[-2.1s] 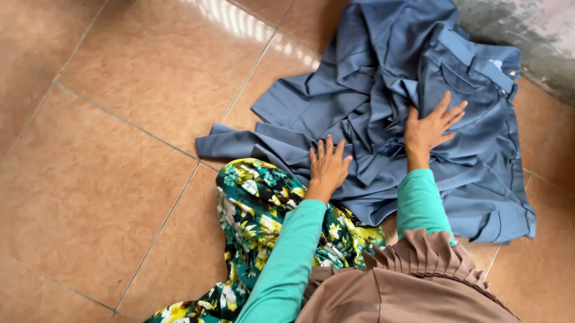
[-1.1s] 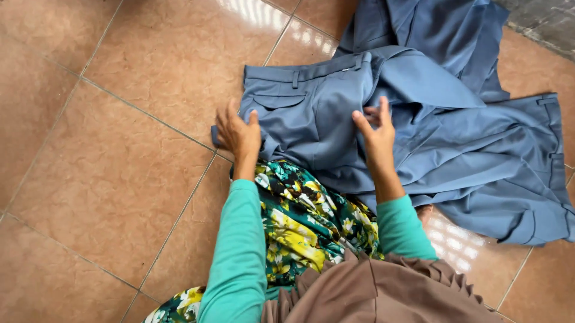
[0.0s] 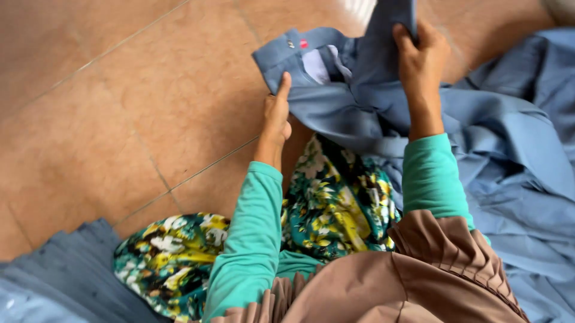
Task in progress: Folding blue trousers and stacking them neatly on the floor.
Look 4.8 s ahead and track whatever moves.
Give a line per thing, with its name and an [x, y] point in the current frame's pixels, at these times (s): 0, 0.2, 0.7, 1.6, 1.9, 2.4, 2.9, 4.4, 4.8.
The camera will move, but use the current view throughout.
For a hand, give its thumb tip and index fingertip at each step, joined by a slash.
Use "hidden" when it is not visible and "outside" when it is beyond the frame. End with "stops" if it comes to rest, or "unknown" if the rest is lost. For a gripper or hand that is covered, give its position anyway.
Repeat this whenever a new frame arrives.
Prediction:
blue trousers: [386, 103] [314, 95] [307, 119] [237, 138] [237, 132] [180, 101] [181, 130] [187, 146] [184, 143]
left hand: [287, 73]/[293, 80] [201, 103]/[219, 98] [194, 140]/[209, 150] [199, 175]/[214, 185] [155, 165]/[162, 171] outside/[11, 141] [110, 203]/[93, 203] [195, 194]/[189, 179] [199, 191]/[184, 174]
right hand: [398, 27]/[411, 47] [253, 86]/[242, 58] [250, 171]/[237, 151] [249, 175]/[240, 156] [284, 142]/[273, 131] [298, 55]/[282, 47] [307, 113]/[293, 98] [302, 126]/[319, 112] [291, 104]/[302, 93]

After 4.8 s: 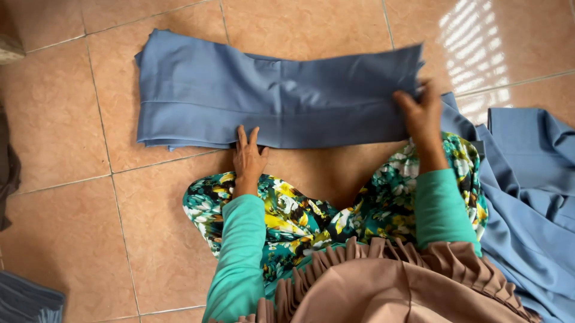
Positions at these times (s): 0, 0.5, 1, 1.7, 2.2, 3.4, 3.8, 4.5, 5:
blue trousers: [274, 99] [280, 94] [278, 99] [286, 95] [348, 83] [328, 95] [338, 101] [295, 102] [290, 106]
left hand: [266, 150]/[257, 129] [246, 131]/[248, 120] [234, 134]/[240, 122] [293, 123]/[287, 107] [416, 129]/[416, 118] [305, 135]/[303, 121] [342, 134]/[344, 123] [253, 139]/[248, 135] [240, 149]/[229, 138]
right hand: [398, 94]/[414, 85] [411, 108]/[432, 83] [426, 123]/[423, 89] [429, 87]/[446, 80] [472, 8]/outside [426, 75]/[426, 42] [387, 62]/[395, 46] [307, 163]/[313, 131] [304, 175]/[308, 138]

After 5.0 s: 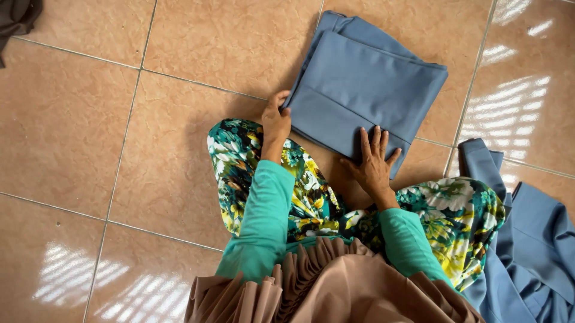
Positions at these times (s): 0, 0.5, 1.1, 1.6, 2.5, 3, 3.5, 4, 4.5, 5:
blue trousers: [364, 92] [366, 99] [328, 59] [377, 82] [375, 89] [384, 93] [374, 93] [346, 99] [155, 88] [162, 142]
left hand: [291, 108]/[287, 92] [317, 118]/[300, 115] [373, 54]/[367, 29] [296, 91]/[284, 82] [305, 99]/[297, 92] [303, 93]/[292, 84] [358, 136]/[345, 145] [325, 124]/[314, 122] [133, 145]/[129, 136] [177, 207]/[157, 215]
right hand: [342, 162]/[363, 130] [347, 164]/[368, 128] [358, 151]/[358, 139] [386, 144]/[407, 135] [429, 99]/[429, 103] [418, 116]/[433, 123] [384, 134]/[384, 140] [423, 104]/[420, 116] [232, 18]/outside [218, 111]/[215, 89]

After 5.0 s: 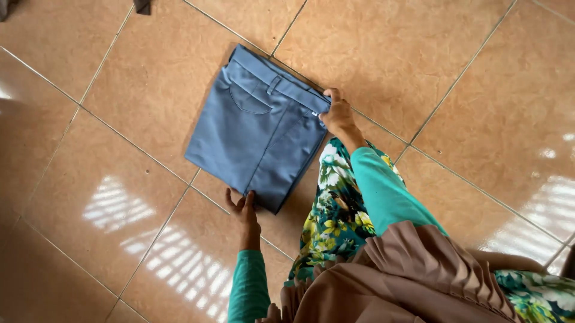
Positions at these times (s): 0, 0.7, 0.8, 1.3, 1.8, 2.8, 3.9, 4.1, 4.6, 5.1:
left hand: [250, 192]/[227, 192] [290, 118]/[275, 99] [295, 112]/[280, 93] [390, 106]/[364, 83] [442, 129]/[418, 104] outside [520, 181]/[533, 157] outside outside outside
right hand: [320, 115]/[327, 94] [318, 118]/[319, 89] [317, 118]/[318, 89] [382, 121]/[398, 92] [424, 140]/[446, 116] outside outside outside outside outside

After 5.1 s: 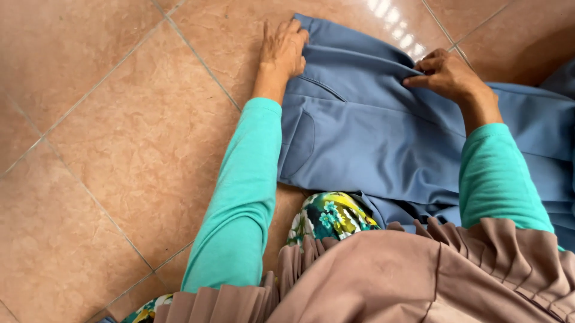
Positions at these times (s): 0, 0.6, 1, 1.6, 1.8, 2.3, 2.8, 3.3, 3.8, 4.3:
blue trousers: [413, 130] [391, 168] [361, 213] [286, 114] [198, 154] [161, 227] [116, 277] [89, 299] [63, 312] [141, 243]
left hand: [301, 61]/[304, 45] [308, 100]/[320, 87] [219, 137]/[233, 137] unknown
right hand: [404, 84]/[411, 80] [377, 165]/[397, 162] [351, 186]/[370, 175] [366, 66]/[369, 46] [301, 121]/[299, 117] [227, 233]/[226, 228] [195, 253]/[199, 251] [273, 165]/[271, 165] [259, 202]/[244, 208] [281, 183]/[289, 169]

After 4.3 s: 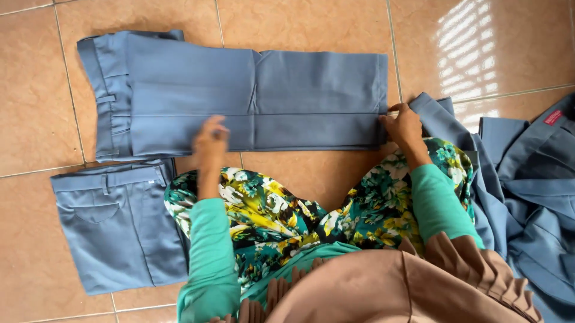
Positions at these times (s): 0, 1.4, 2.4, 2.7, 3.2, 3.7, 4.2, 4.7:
blue trousers: [243, 100] [245, 96] [280, 98] [337, 99] [278, 98] [260, 98] [284, 99] [298, 104]
left hand: [214, 132]/[201, 125] [235, 138]/[226, 138] [292, 122]/[287, 109] [379, 140]/[374, 120] [254, 110]/[268, 110] [260, 133]/[249, 122] [292, 143]/[287, 123] [297, 110]/[313, 110]
right hand: [378, 118]/[388, 112] [372, 120]/[377, 101] [427, 98]/[424, 82] [520, 83]/[519, 51] [305, 114]/[307, 80] [378, 117]/[395, 100] [410, 104]/[410, 86] [322, 88]/[328, 67]

